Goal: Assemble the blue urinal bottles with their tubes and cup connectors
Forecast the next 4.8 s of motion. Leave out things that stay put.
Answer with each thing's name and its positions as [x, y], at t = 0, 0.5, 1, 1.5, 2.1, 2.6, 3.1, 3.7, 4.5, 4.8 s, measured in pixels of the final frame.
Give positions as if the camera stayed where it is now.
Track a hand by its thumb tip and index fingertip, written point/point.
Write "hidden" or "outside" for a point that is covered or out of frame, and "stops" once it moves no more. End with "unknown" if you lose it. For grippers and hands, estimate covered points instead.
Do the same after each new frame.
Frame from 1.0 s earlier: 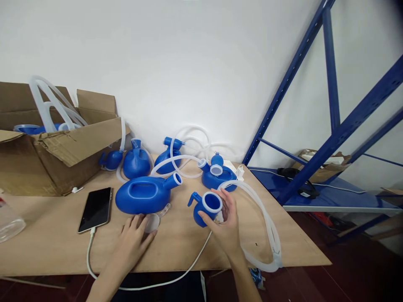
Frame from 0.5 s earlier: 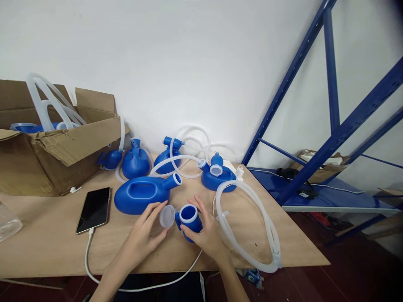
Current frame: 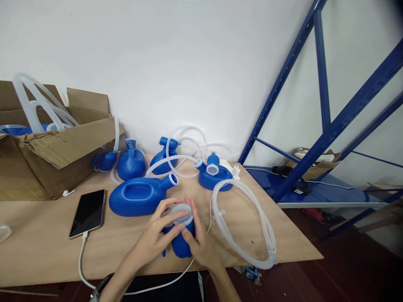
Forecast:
blue cup connector with handle: [182, 237] [186, 239] [189, 221] [187, 231] [193, 231] [194, 229] [195, 228] [206, 214] stops
translucent round cup lid: [181, 211] [189, 216] [191, 196] [190, 203] [192, 202] [193, 202] [195, 200] [205, 196] [203, 201] [202, 200]
left hand: [181, 223]/[189, 211] [190, 225]/[190, 207] [194, 221]/[185, 192] [188, 222]/[177, 201] [197, 237]/[188, 199] [199, 224]/[188, 201] [200, 216]/[189, 196] [186, 212]/[188, 202] [186, 218]/[190, 214] [182, 218]/[191, 213]
right hand: [183, 226]/[189, 197] [199, 213]/[184, 207] [206, 202]/[195, 188] [192, 218]/[194, 200] [194, 211]/[193, 198] [197, 209]/[196, 196] [202, 206]/[198, 194] [199, 217]/[208, 191] [195, 218]/[209, 193] [191, 215]/[206, 194]

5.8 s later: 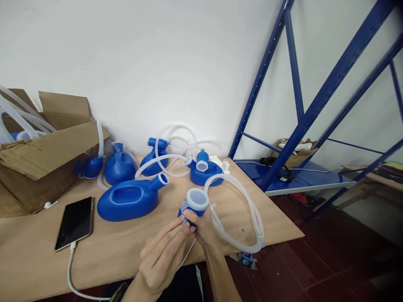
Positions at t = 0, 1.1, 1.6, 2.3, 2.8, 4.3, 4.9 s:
blue cup connector with handle: [193, 211] [204, 214] [203, 212] [206, 217] [206, 223] [211, 221] [212, 223]
translucent round cup lid: [197, 199] [205, 206] [204, 203] [208, 202] [208, 209] [216, 212] [216, 213]
left hand: [184, 234]/[192, 225] [178, 221]/[190, 218] [179, 221]/[189, 217] [179, 221]/[190, 217] [191, 222]/[190, 223] [190, 234]/[196, 235] [185, 228]/[194, 230]
right hand: [183, 210]/[186, 204] [189, 210]/[205, 197] [188, 208]/[205, 197] [193, 211]/[205, 202] [191, 216]/[201, 209] [197, 216]/[209, 196] [197, 217]/[206, 210]

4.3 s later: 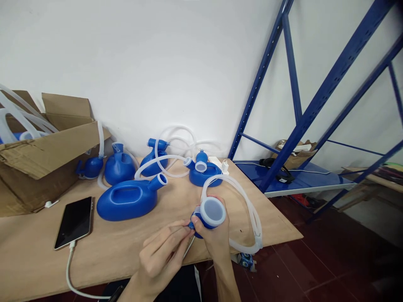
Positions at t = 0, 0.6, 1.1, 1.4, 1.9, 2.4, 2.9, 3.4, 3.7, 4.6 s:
blue cup connector with handle: [207, 220] [208, 221] [211, 221] [214, 218] [180, 216] [179, 218] [184, 209] [184, 195] stops
translucent round cup lid: [213, 211] [212, 212] [214, 214] [217, 211] [183, 200] [179, 200] [186, 194] [198, 194] stops
coiled translucent tube with cap: [235, 214] [235, 214] [235, 214] [235, 214] [235, 214] [235, 214] [236, 208] [229, 220] [218, 214] [225, 217]
left hand: [186, 232]/[192, 233] [182, 226]/[191, 229] [184, 228]/[191, 228] [186, 232]/[194, 229] [170, 213]/[169, 206] [170, 204]/[168, 208] [192, 220]/[191, 208] [180, 202]/[184, 194] [197, 219]/[200, 204] [188, 217]/[190, 211]
right hand: [194, 215]/[206, 195] [194, 215]/[203, 209] [197, 213]/[207, 206] [199, 211]/[211, 203] [181, 225]/[190, 195] [235, 240]/[238, 221] [242, 238]/[240, 226] [224, 225]/[217, 211] [200, 219]/[194, 202] [228, 200]/[227, 191]

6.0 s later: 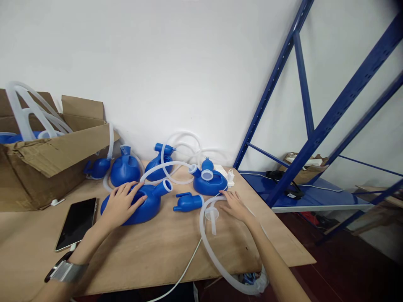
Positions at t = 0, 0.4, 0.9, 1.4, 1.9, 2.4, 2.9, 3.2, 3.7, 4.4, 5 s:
coiled translucent tube with cap: [232, 242] [233, 242] [234, 241] [236, 194] [225, 191] [199, 201] [202, 220] [198, 216] stops
left hand: [143, 195]/[144, 183] [143, 195]/[143, 183] [143, 195]/[143, 183] [144, 195]/[143, 184] [144, 196]/[144, 184] [145, 195]/[143, 183] [149, 197]/[149, 184] [150, 196]/[149, 184] [150, 196]/[149, 184] [153, 200]/[169, 176] [162, 198]/[169, 182]
right hand: [221, 205]/[218, 193] [228, 202]/[225, 200] [215, 203]/[219, 209] [244, 166]/[249, 165] [230, 155]/[235, 153] [182, 170]/[192, 168] [170, 181]/[179, 179] [170, 181]/[163, 179] [170, 183]/[160, 182] [167, 190]/[169, 184] [172, 184]/[163, 184]

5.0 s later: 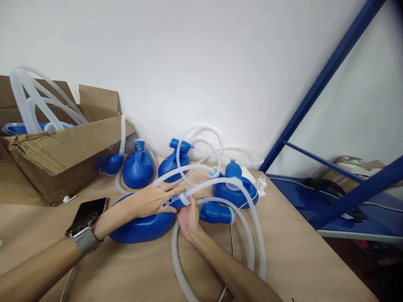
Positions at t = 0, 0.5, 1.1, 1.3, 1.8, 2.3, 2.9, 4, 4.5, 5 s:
blue cup connector with handle: [216, 214] [216, 214] [216, 214] [216, 214] [216, 214] [216, 214] [216, 214] [216, 214] [216, 214] [229, 225]
translucent round cup lid: [232, 216] [232, 216] [232, 216] [232, 216] [232, 216] [232, 216] [232, 216] [232, 216] [232, 216] [215, 212]
coiled translucent tube with cap: [219, 239] [220, 239] [223, 243] [223, 244] [221, 242] [217, 242] [219, 242] [237, 261] [238, 243] [237, 246]
blue urinal bottle: [143, 219] [142, 219] [139, 223] [138, 222] [138, 223] [139, 224] [139, 225] [133, 226] [145, 214] [143, 215]
left hand: [176, 210]/[185, 189] [176, 210]/[186, 186] [173, 207]/[178, 188] [170, 203]/[164, 203] [167, 203]/[166, 203] [167, 199]/[166, 201] [168, 197]/[169, 198] [146, 209]/[150, 199] [150, 196]/[157, 185] [227, 231]/[227, 219]
right hand: [189, 192]/[178, 190] [189, 187]/[175, 188] [191, 188]/[182, 181] [186, 200]/[185, 181] [171, 199]/[185, 189] [173, 197]/[186, 189] [173, 196]/[185, 186] [251, 257]/[244, 256] [257, 245]/[253, 245] [259, 267]/[242, 253]

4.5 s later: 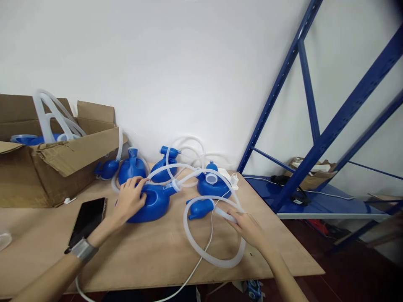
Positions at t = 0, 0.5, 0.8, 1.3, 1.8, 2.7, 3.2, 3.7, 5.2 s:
blue cup connector with handle: [200, 209] [207, 207] [209, 207] [180, 203] [174, 204] [174, 208] [183, 211] [168, 215] [162, 235]
translucent round cup lid: [213, 205] [199, 200] [189, 196] [168, 188] [159, 196] [162, 205] [183, 216] [150, 214] [140, 234]
coiled translucent tube with cap: [214, 220] [213, 220] [211, 219] [210, 221] [208, 223] [206, 223] [202, 225] stops
left hand: [147, 191]/[152, 182] [207, 213]/[207, 206] [210, 214]/[209, 203] [184, 201]/[169, 189] [178, 202]/[163, 185] [177, 208]/[166, 196] [175, 211]/[176, 210] [150, 227]/[149, 217] [153, 234]/[152, 219]
right hand: [226, 218]/[225, 219] [226, 231]/[216, 224] [219, 225]/[214, 218] [211, 226]/[206, 222] [208, 230]/[205, 229] [196, 231]/[201, 223] [189, 219]/[189, 208] [203, 213]/[196, 204] [200, 229]/[198, 229]

